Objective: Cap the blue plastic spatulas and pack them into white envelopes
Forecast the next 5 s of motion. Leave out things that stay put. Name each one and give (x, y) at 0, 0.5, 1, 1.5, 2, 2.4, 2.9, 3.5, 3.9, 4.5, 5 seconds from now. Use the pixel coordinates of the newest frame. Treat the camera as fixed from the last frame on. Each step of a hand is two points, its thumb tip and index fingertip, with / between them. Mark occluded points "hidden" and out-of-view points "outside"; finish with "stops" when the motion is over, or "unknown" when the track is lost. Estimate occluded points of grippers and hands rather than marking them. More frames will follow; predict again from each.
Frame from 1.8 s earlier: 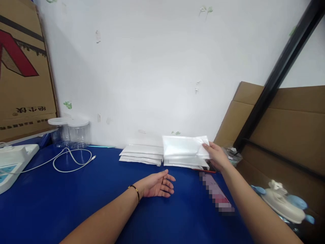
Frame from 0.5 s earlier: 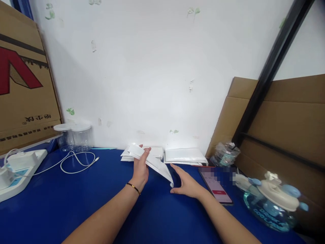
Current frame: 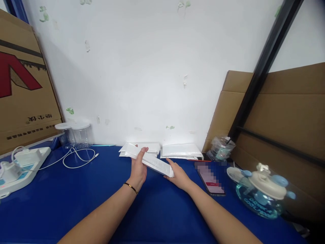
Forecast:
white padded envelope: (150, 160) (125, 143) (121, 151) (97, 172) stops
bunch of blue plastic spatulas: hidden (161, 170) (160, 176) (168, 177) (166, 180) (163, 182) stops
left hand: (144, 149)/(138, 145) (118, 128)/(114, 126) (122, 163)/(126, 146) (150, 190)/(157, 166) (161, 187)/(161, 181) (158, 171)/(156, 174) (152, 165)/(152, 166) (158, 177)/(156, 178) (151, 166)/(150, 166) (156, 170)/(155, 169) (149, 164)/(149, 166)
right hand: (166, 177)/(167, 158) (166, 176)/(165, 171) (167, 180)/(163, 170) (181, 183)/(177, 167) (176, 190)/(171, 178) (173, 172)/(172, 175) (175, 168)/(175, 170) (170, 180)/(172, 180) (177, 173)/(177, 170) (171, 173)/(170, 170) (175, 169)/(176, 168)

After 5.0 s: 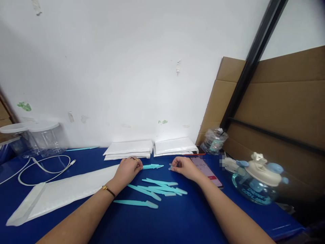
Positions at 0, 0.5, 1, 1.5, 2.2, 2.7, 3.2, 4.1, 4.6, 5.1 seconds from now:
blue plastic spatula: (136, 203) (136, 203) (136, 203) (136, 203) (136, 203) (136, 203) (136, 203) (136, 203) (136, 203) (150, 194)
left hand: (142, 167)/(142, 169) (151, 177)/(149, 180) (144, 169)/(143, 167) (150, 177)/(147, 179) (139, 167)/(140, 166) (151, 175)/(149, 179) (148, 182)/(147, 179) (149, 186)/(146, 186) (146, 174)/(144, 174) (148, 195)/(145, 194)
right hand: (172, 169)/(173, 167) (169, 180)/(171, 178) (177, 176)/(178, 174) (174, 178)/(176, 178) (175, 177)/(177, 176) (171, 178)/(172, 179) (166, 191)/(168, 186) (163, 187)/(162, 186) (173, 167)/(172, 169) (162, 191)/(161, 188)

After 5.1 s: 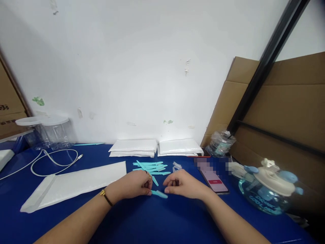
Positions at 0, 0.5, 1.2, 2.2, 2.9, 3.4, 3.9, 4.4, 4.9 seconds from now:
blue plastic spatula: (155, 192) (148, 168) (150, 167) (154, 192) (156, 201) stops
blue plastic spatula: hidden hidden hidden hidden (156, 174) (157, 174) (159, 185) (152, 193) (152, 193)
clear plastic cap: hidden (176, 163) (174, 162) (169, 190) (173, 198) stops
clear plastic cap: hidden hidden hidden hidden (177, 180) (172, 174) (166, 186) (167, 193) (167, 193)
clear plastic cap: hidden hidden hidden hidden hidden hidden hidden (172, 172) (172, 165)
left hand: (152, 193)/(149, 192) (153, 172)/(149, 175) (152, 168)/(152, 170) (153, 179)/(154, 179) (152, 174)/(150, 175) (156, 177)/(153, 180) (159, 187)/(155, 187) (150, 174)/(149, 174) (146, 170)/(147, 172)
right hand: (166, 191)/(165, 188) (179, 163)/(176, 162) (178, 162)/(175, 160) (173, 189)/(173, 191) (181, 183)/(179, 181) (174, 175)/(173, 175) (168, 186)/(167, 186) (176, 172)/(172, 171) (175, 167)/(173, 166)

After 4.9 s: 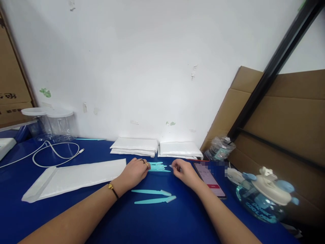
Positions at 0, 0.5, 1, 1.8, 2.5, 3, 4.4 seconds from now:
blue plastic spatula: (155, 170) (160, 165) (160, 166) (159, 187) stops
blue plastic spatula: hidden hidden hidden (152, 169) (157, 170) (156, 185) (156, 185)
clear plastic cap: (172, 166) (175, 162) (174, 163) (171, 187) (171, 187) (171, 187) hidden
left hand: (146, 169)/(147, 171) (149, 169)/(150, 170) (150, 170)/(150, 171) (146, 167)/(146, 168) (151, 168)/(151, 172) (148, 169)/(149, 169) (147, 176)/(147, 178)
right hand: (175, 168)/(173, 167) (179, 161)/(176, 159) (177, 162)/(175, 160) (181, 177)/(180, 177) (172, 172)/(172, 174) (183, 172)/(181, 173) (178, 172)/(176, 174)

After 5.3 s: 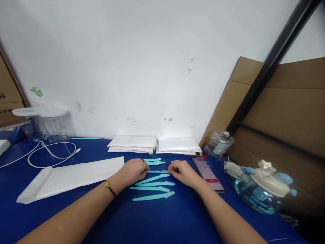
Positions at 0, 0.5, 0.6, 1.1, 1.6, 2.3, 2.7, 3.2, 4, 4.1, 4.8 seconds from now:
blue plastic spatula: hidden hidden hidden (152, 167) (155, 172) (155, 171) (156, 174) (156, 174) hidden hidden hidden
blue plastic spatula: hidden hidden hidden hidden (157, 166) (157, 166) (157, 166) (155, 167) (156, 170) (156, 171) (153, 172)
left hand: (146, 171)/(147, 174) (149, 173)/(152, 173) (147, 169)/(149, 166) (146, 166)/(143, 169) (149, 168)/(145, 172) (149, 169)/(145, 173) (150, 169)/(149, 171) (148, 165)/(144, 169) (150, 167)/(145, 172) (150, 168)/(145, 173) (145, 163)/(144, 166)
right hand: (173, 172)/(170, 174) (172, 172)/(170, 174) (179, 166)/(176, 167) (182, 169)/(180, 172) (176, 171)/(174, 174) (172, 171)/(170, 174) (177, 167)/(174, 169) (178, 166)/(175, 167) (172, 171)/(171, 171) (171, 172)/(170, 172) (175, 163)/(175, 164)

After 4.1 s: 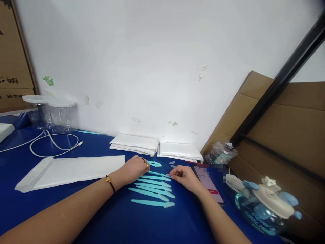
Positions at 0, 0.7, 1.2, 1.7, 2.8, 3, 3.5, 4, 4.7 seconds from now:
bunch of blue plastic spatulas: hidden hidden hidden hidden hidden hidden (154, 188) (157, 186) (160, 200)
blue plastic spatula: hidden (152, 167) (157, 170) (156, 172) (156, 172) (156, 172) (156, 172) hidden hidden
blue plastic spatula: hidden (154, 162) (154, 162) (151, 162) (154, 168) (154, 169) (155, 170) hidden hidden
left hand: (151, 170)/(145, 174) (147, 165)/(145, 168) (150, 167)/(148, 171) (141, 161)/(143, 161) (147, 166)/(147, 169) (147, 167)/(147, 169) (149, 168)/(148, 170) (153, 191)/(156, 166) (153, 204)/(155, 201)
right hand: (172, 177)/(170, 177) (176, 168)/(176, 169) (169, 173)/(167, 174) (176, 165)/(172, 162) (173, 173)/(172, 173) (174, 174)/(173, 174) (171, 174)/(170, 175) (165, 194)/(164, 163) (165, 208)/(160, 202)

